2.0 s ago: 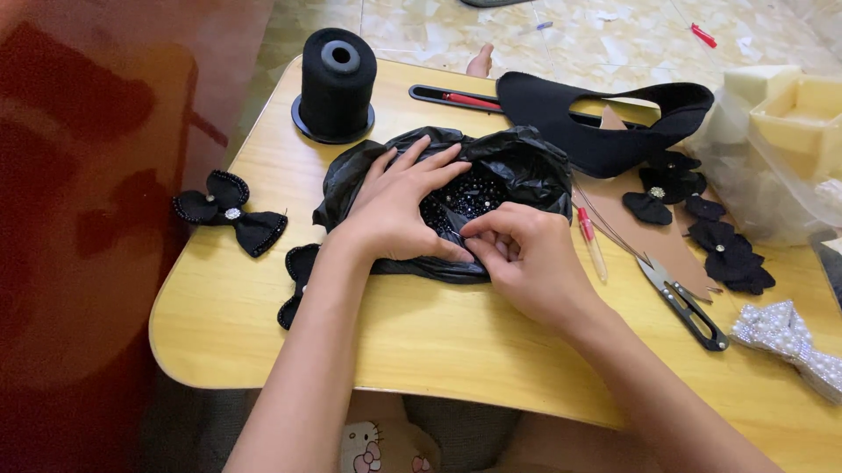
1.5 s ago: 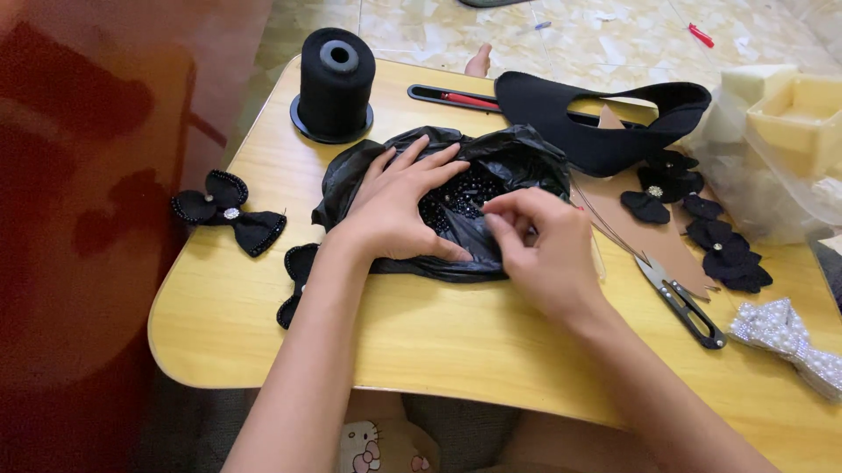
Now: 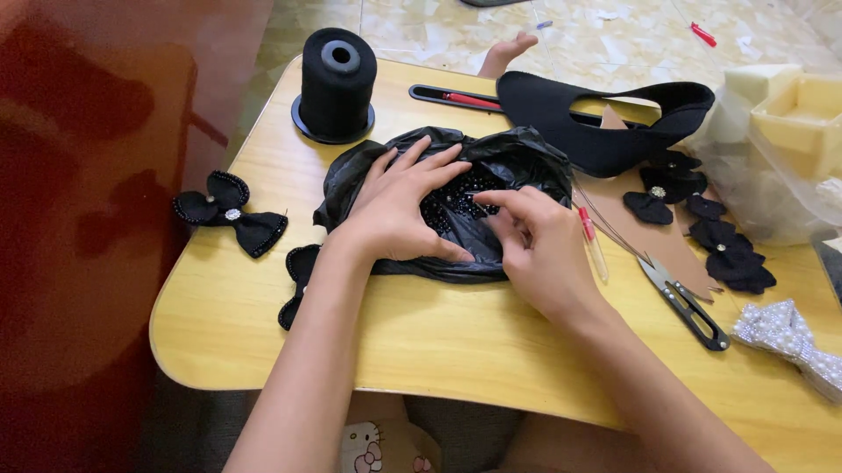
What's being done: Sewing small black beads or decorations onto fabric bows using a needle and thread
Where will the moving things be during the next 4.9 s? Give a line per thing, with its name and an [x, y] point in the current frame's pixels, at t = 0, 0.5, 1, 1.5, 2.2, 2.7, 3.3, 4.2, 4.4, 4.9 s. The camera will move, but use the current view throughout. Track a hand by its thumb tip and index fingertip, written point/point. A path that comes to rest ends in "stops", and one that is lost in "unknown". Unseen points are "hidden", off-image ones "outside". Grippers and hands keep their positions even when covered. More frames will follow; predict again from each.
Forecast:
sewing needle with thread: [479, 214] [482, 220] [483, 221] [482, 219] [481, 217] [497, 201] [495, 218] [494, 220] [494, 220] [506, 216]
right hand: [495, 215]/[476, 201] [496, 230]/[488, 224] [499, 229]/[489, 221] [493, 225]/[486, 215] [493, 221]/[485, 218] [513, 206]/[505, 207] [507, 223]/[500, 225] [505, 226]/[497, 225] [504, 225]/[497, 205] [518, 228]/[512, 214]

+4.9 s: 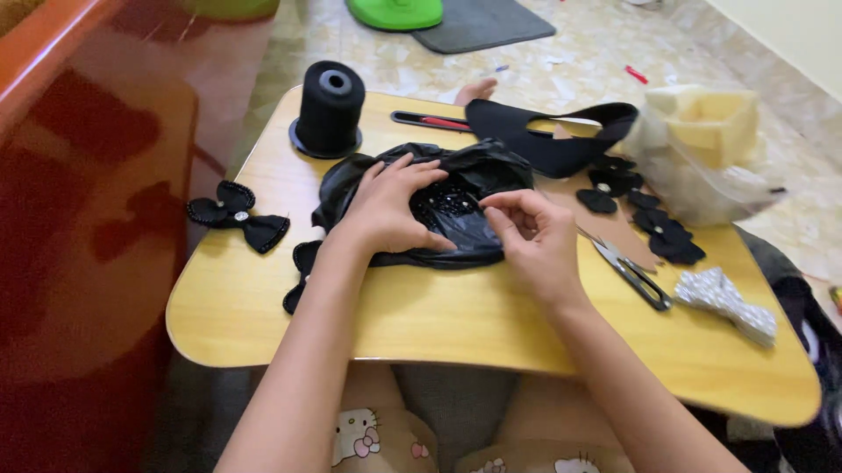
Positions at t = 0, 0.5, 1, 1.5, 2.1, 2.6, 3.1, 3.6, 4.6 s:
black fabric bow with pearl: [301, 276] [301, 276] [301, 276] [301, 276] [301, 276] [362, 297] [431, 321] [379, 310] [428, 294]
sewing needle with thread: [476, 201] [458, 215] [490, 220] [450, 251] [435, 237] [595, 218] [637, 214] [556, 228] [435, 273]
left hand: [448, 251]/[445, 176] [448, 214]/[461, 202] [427, 250]/[441, 222] [444, 258]/[443, 236] [452, 261]/[460, 258] [425, 273]/[424, 282] [429, 306]/[429, 323] [382, 287]/[374, 301] [435, 318]/[433, 323]
right hand: [487, 211]/[481, 199] [469, 229]/[466, 219] [496, 237]/[494, 224] [446, 263]/[447, 247] [451, 250]/[461, 242] [627, 214]/[596, 211] [649, 206]/[619, 232] [575, 229]/[555, 235] [437, 270]/[425, 304]

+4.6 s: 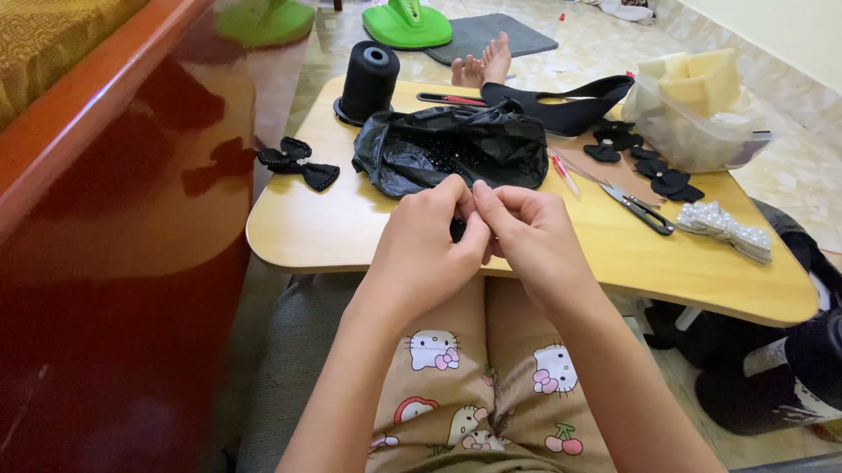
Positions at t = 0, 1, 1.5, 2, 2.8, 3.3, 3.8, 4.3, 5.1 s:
black fabric bow with pearl: [459, 230] [473, 255] [452, 251] [467, 250] [475, 251] [463, 245] [372, 230] [380, 228] [447, 234]
sewing needle with thread: [472, 188] [471, 192] [474, 207] [490, 204] [485, 200] [485, 197] [538, 192] [508, 194] [453, 197]
left hand: [476, 217]/[473, 226] [473, 203]/[484, 227] [468, 234]/[473, 219] [479, 223]/[481, 206] [480, 207]/[485, 202] [465, 201]/[474, 197] [371, 189]/[377, 190] [376, 186]/[383, 196] [443, 196]/[448, 190]
right hand: [474, 184]/[463, 217] [478, 194]/[480, 223] [479, 207]/[480, 215] [499, 212]/[500, 201] [496, 208]/[501, 198] [501, 206]/[501, 195] [547, 197]/[552, 198] [647, 144]/[628, 160] [465, 211]/[456, 205]

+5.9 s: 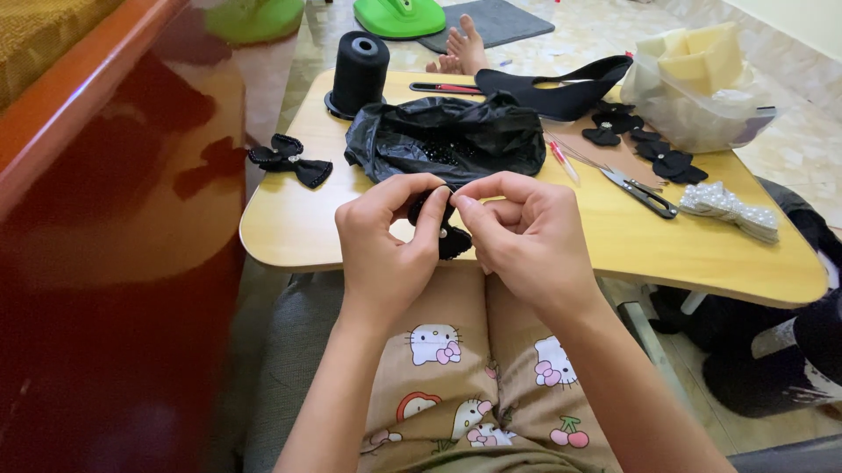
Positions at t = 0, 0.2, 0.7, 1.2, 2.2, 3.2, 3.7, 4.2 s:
sewing needle with thread: [453, 194] [451, 195] [450, 196] [447, 196] [449, 196] [459, 186] [472, 184] [464, 187]
left hand: [439, 190]/[447, 184] [438, 190]/[446, 187] [438, 191]/[446, 186] [436, 193]/[443, 188] [440, 192]/[447, 189] [459, 200]/[470, 200] [475, 205]/[481, 208] [468, 205]/[471, 205]
right hand: [466, 205]/[452, 199] [465, 206]/[453, 198] [466, 206]/[452, 200] [463, 206]/[449, 200] [464, 207]/[453, 196] [465, 187]/[470, 187] [471, 191]/[471, 185] [504, 180]/[495, 201]

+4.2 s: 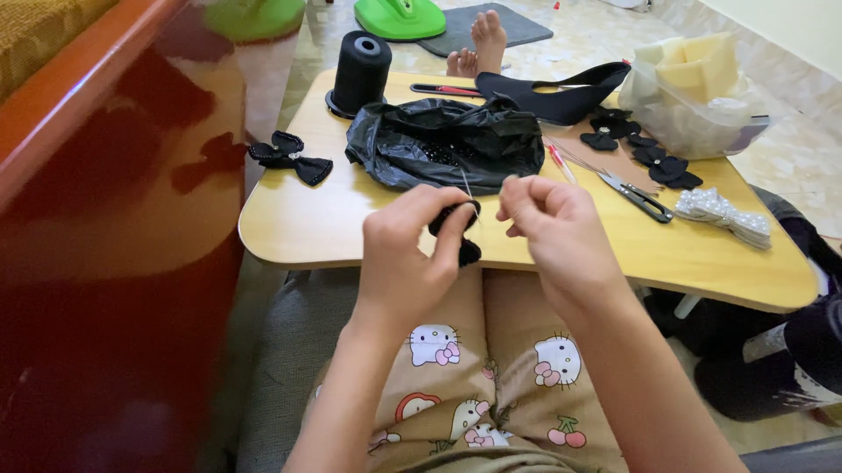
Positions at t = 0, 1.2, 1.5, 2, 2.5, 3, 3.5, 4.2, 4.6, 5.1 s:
black fabric bow with pearl: [460, 235] [453, 252] [456, 256] [450, 246] [452, 251] [460, 250] [468, 243] [438, 228] [430, 227] [440, 230]
sewing needle with thread: [467, 187] [473, 198] [476, 202] [460, 191] [465, 197] [467, 198] [472, 181] hidden hidden hidden
left hand: [470, 204]/[473, 205] [465, 212]/[474, 205] [468, 218]/[479, 212] [452, 203]/[462, 199] [458, 206]/[465, 202] [463, 205]/[468, 199] [470, 192]/[476, 185] [423, 181]/[430, 177] [416, 181]/[423, 181] [426, 180]/[431, 176]
right hand: [505, 182]/[496, 202] [482, 210]/[475, 206] [486, 213]/[479, 217] [503, 208]/[498, 193] [481, 219]/[469, 218] [484, 208]/[471, 212] [498, 195]/[479, 195] [530, 179]/[521, 174] [604, 194]/[618, 171] [468, 208]/[459, 217]

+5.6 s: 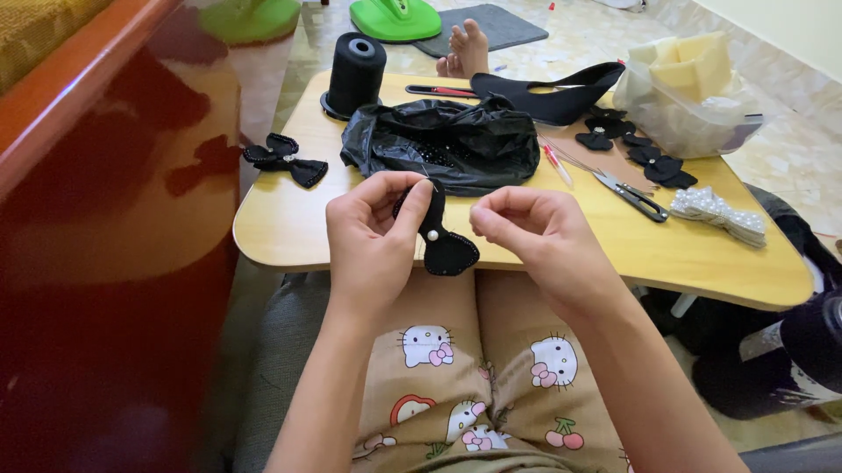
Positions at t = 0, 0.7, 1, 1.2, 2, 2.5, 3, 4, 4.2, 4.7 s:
black fabric bow with pearl: [435, 233] [443, 241] [444, 240] [455, 253] [465, 254] [454, 242] [457, 241] [420, 262] [421, 258] [412, 246]
sewing needle with thread: [426, 173] [444, 185] [445, 185] [467, 200] [601, 158] [552, 183] [495, 212] [535, 191] [553, 161] [598, 154]
left hand: [427, 185]/[431, 181] [442, 193]/[447, 190] [441, 195]/[448, 189] [460, 205]/[470, 201] [467, 219]/[476, 217] [452, 209]/[457, 206] [452, 211]/[458, 213] [423, 224]/[429, 219] [427, 213]/[433, 213] [438, 233]/[439, 235]
right hand: [471, 215]/[467, 218] [469, 230]/[463, 228] [467, 225]/[457, 226] [481, 198]/[465, 203] [600, 152]/[590, 160] [461, 241]/[457, 236] [457, 235]/[452, 227] [526, 202]/[524, 181] [562, 174]/[551, 160] [610, 158]/[599, 151]

